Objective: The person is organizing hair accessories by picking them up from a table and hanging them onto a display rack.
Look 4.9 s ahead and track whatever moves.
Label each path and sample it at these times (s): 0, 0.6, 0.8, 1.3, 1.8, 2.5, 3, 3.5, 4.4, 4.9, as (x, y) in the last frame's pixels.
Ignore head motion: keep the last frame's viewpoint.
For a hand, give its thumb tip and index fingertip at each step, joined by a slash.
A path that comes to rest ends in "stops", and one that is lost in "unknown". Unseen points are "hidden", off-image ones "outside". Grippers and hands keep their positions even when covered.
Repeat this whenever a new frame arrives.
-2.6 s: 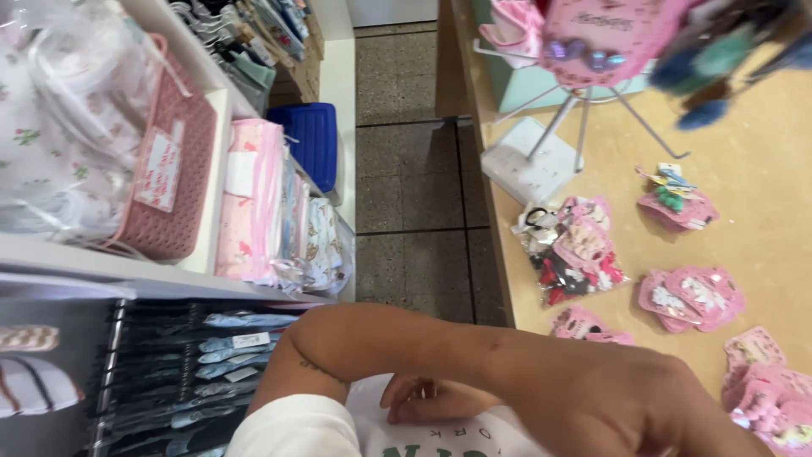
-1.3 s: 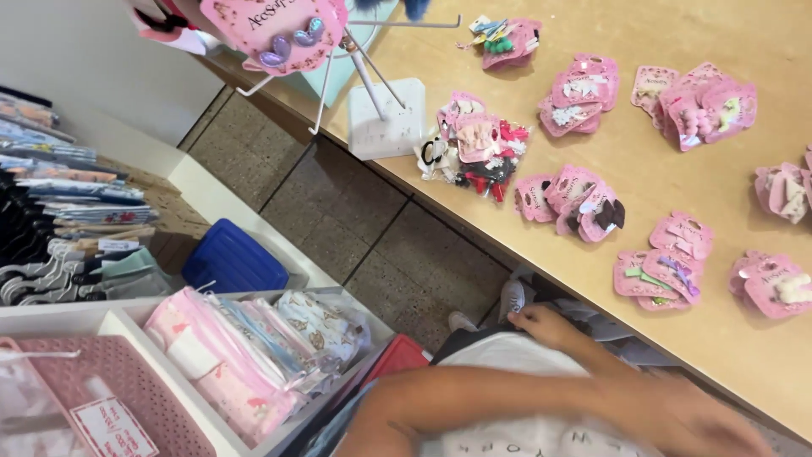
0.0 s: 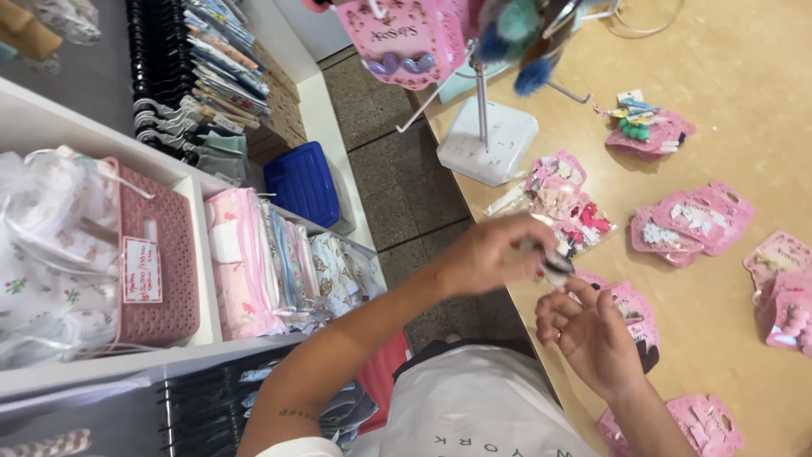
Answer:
white bow hair ties on small card: (548, 260) (503, 302) (493, 289) (463, 234) (484, 209) (502, 206) (502, 210) (515, 200) (501, 166) (503, 122)
left hand: (541, 259)/(550, 247) (493, 310)/(494, 284) (481, 285)/(483, 268) (435, 235)/(440, 207) (440, 224)/(450, 197) (451, 198)/(458, 176) (456, 199)/(455, 194) (477, 177)/(485, 147) (481, 155)/(489, 135) (517, 235)/(512, 219)
right hand: (608, 288)/(558, 288) (510, 318)/(499, 293) (508, 301)/(495, 285) (477, 241)/(476, 237) (485, 222)/(496, 210) (506, 218)/(521, 207) (482, 241)/(506, 217) (502, 212)/(510, 199) (576, 166)/(573, 160) (565, 225)/(589, 195)

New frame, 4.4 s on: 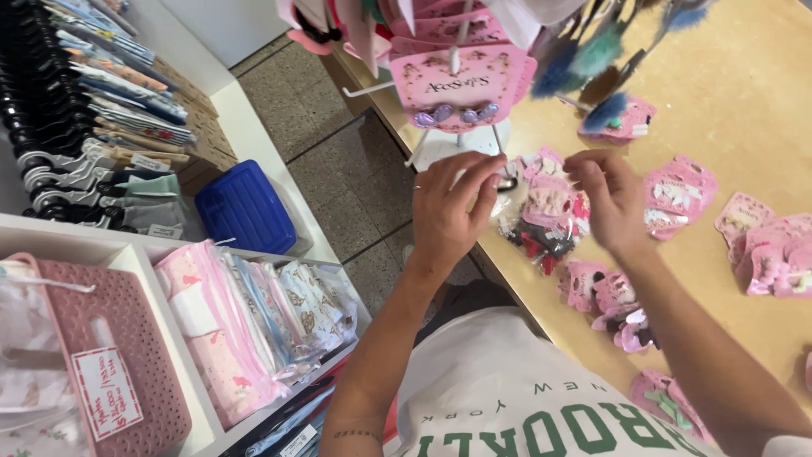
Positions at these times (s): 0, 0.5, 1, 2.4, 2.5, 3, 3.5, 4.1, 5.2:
white bow hair ties on small card: (504, 180) (494, 133) (494, 133) (494, 133) (494, 133) (494, 133) (494, 133) (494, 133) hidden
pink card with peach bows: (548, 199) (549, 203) (546, 245) (475, 149) stops
pink card with cream bows: (543, 164) (543, 164) (543, 164) (559, 178) (561, 180) (542, 219) (497, 195) (488, 170) (488, 170)
pink card with white bow: hidden hidden hidden (532, 177) (532, 177) (532, 177) (539, 177) (546, 188) (505, 186)
left hand: (496, 178)/(504, 157) (523, 243)/(515, 228) (532, 253)/(537, 237) (472, 246)/(449, 230) (482, 248)/(460, 229) (519, 239)/(518, 214) (473, 195)/(478, 167) (482, 226)/(468, 212) (487, 191)/(492, 158)
right hand: (578, 169)/(568, 161) (555, 220)/(571, 186) (555, 237)/(551, 220) (537, 206)/(563, 159) (541, 204)/(567, 159) (503, 241)/(561, 181) (544, 188)/(549, 159) (529, 216)/(561, 164) (521, 184)/(529, 169)

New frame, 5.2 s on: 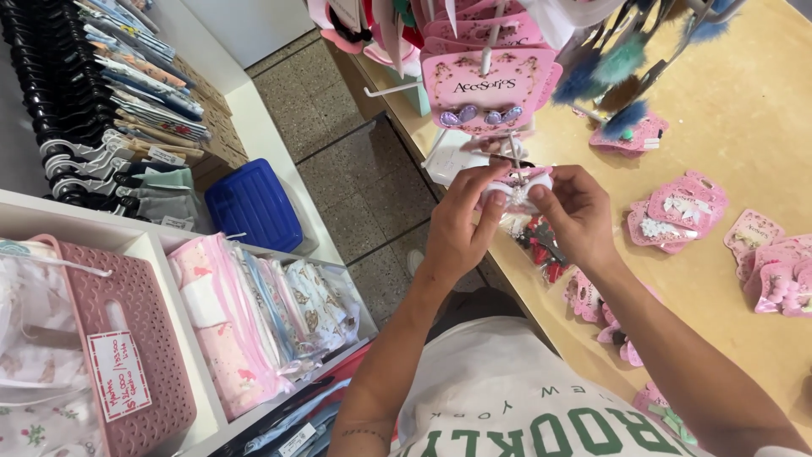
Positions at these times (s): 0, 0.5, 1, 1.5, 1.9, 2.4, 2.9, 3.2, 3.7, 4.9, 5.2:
clear bag of red and black clips: (540, 246) (540, 246) (540, 246) (540, 246) (540, 246) (512, 255) (513, 268) (516, 245) (513, 240) (517, 227) (513, 187)
left hand: (501, 195)/(507, 163) (502, 190)/(490, 153) (508, 181)/(503, 154) (500, 163)/(495, 141) (496, 213)/(476, 180) (485, 244)/(480, 239) (482, 247)/(484, 238) (480, 218)/(465, 184) (475, 207)/(487, 189) (471, 196)/(482, 175) (479, 202)/(485, 175)
right hand: (533, 191)/(542, 177) (535, 194)/(548, 158) (538, 188)/(536, 164) (569, 178)/(571, 158) (556, 205)/(584, 178) (531, 253)/(531, 236) (552, 229)/(548, 226) (571, 187)/(553, 210) (560, 186)/(550, 207) (549, 178)/(537, 200) (544, 179)/(548, 161)

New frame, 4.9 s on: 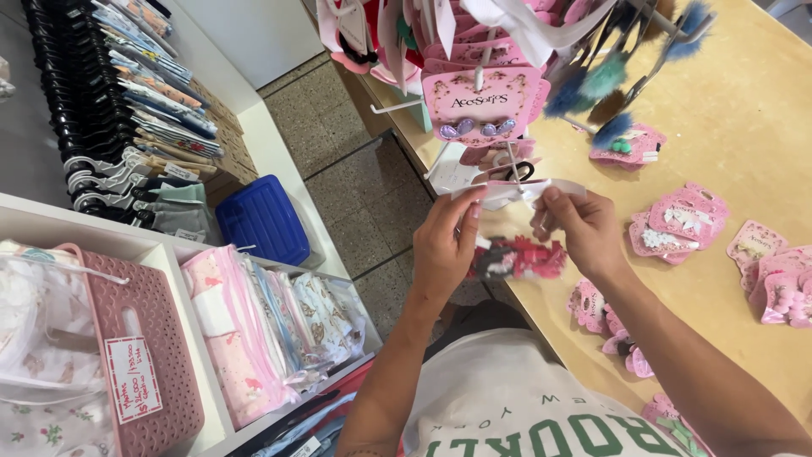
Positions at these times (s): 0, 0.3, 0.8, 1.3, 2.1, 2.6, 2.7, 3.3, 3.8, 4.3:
clear bag of red and black clips: (516, 235) (513, 197) (526, 203) (511, 195) stops
pink card with dark brown bow: (637, 359) (637, 359) (637, 359) (637, 359) (637, 359) (651, 343) (657, 344) (700, 343) (670, 342) (691, 348)
left hand: (473, 206)/(482, 186) (480, 211)/(486, 187) (511, 243)/(501, 219) (567, 241)/(552, 203) (545, 429)/(530, 430) (572, 442)/(562, 438) (587, 418)/(582, 410) (627, 355)/(615, 348) (645, 362)/(635, 354) (646, 368)/(636, 337)
right hand: (548, 189)/(537, 210) (544, 190)/(548, 173) (560, 256)/(578, 248) (552, 385)/(550, 390) (656, 431)/(649, 413) (633, 373)/(668, 305) (639, 369)/(675, 303) (693, 365)/(724, 312) (676, 357)/(687, 317) (702, 372)/(701, 323)

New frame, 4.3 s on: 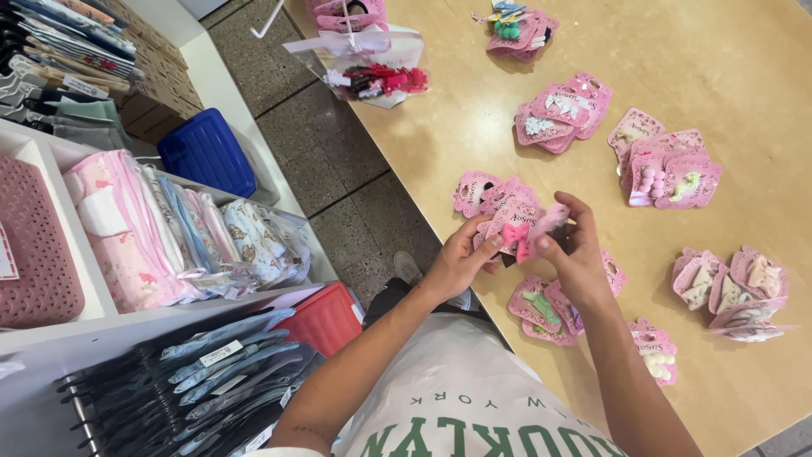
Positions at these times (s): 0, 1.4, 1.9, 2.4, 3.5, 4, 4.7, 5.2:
pink card with dark brown bow: (551, 226) (480, 195) (505, 193) (495, 219) (479, 207) (469, 157) (433, 176) (423, 192)
pink card with hot pink bows: (513, 232) (419, 165) (421, 154) (410, 163) (405, 176) (382, 157) (394, 167) (386, 171)
left hand: (498, 240)/(499, 217) (395, 160)/(400, 142) (402, 146)/(402, 134) (380, 158)/(387, 161) (364, 174)/(375, 179) (369, 162)/(368, 154) (390, 173)/(388, 158) (375, 164)/(393, 152)
right hand: (540, 237)/(557, 200) (449, 158)/(450, 151) (475, 135)/(462, 154) (453, 179)/(448, 186) (451, 168)/(450, 166) (450, 117)/(455, 119) (417, 116)/(424, 146) (400, 141)/(413, 158)

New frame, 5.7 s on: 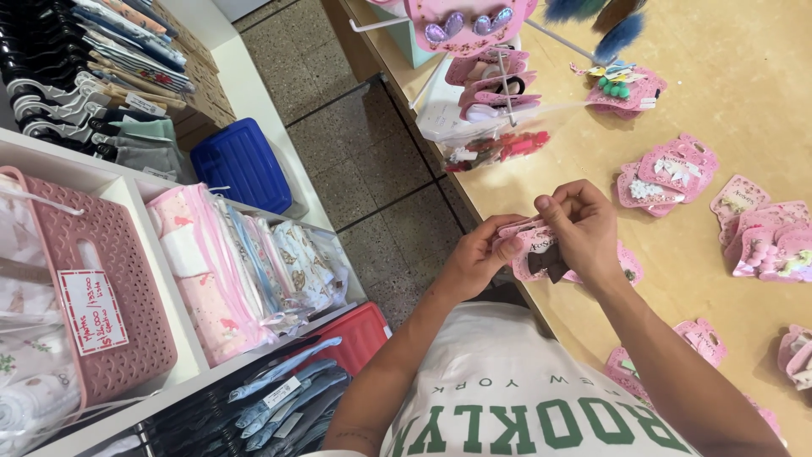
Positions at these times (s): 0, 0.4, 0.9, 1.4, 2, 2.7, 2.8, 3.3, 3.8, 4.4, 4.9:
pink card with dark brown bow: (539, 255) (576, 231) (569, 218) (475, 226) (530, 239) (573, 294) (572, 296) (563, 306) (558, 306) (565, 296) (561, 295)
pink card with hot pink bows: (513, 236) (518, 248) (510, 250) (509, 254) (505, 262) (432, 147) (435, 144) (431, 142) (445, 145) stops
left hand: (520, 236)/(525, 216) (503, 231)/(514, 218) (495, 234)/(504, 222) (491, 241)/(494, 231) (490, 239)/(503, 226) (408, 131)/(409, 100) (411, 128)/(410, 97) (413, 120)/(410, 91) (425, 122)/(424, 94) (425, 118)/(423, 98) (431, 121)/(430, 100)
right hand: (535, 197)/(548, 201) (582, 161)/(598, 126) (558, 144)/(549, 113) (433, 172)/(426, 116) (506, 182)/(501, 132) (558, 231)/(548, 223) (558, 234)/(548, 227) (538, 247)/(529, 241) (533, 249)/(524, 245) (538, 238)/(529, 235) (534, 236)/(524, 233)

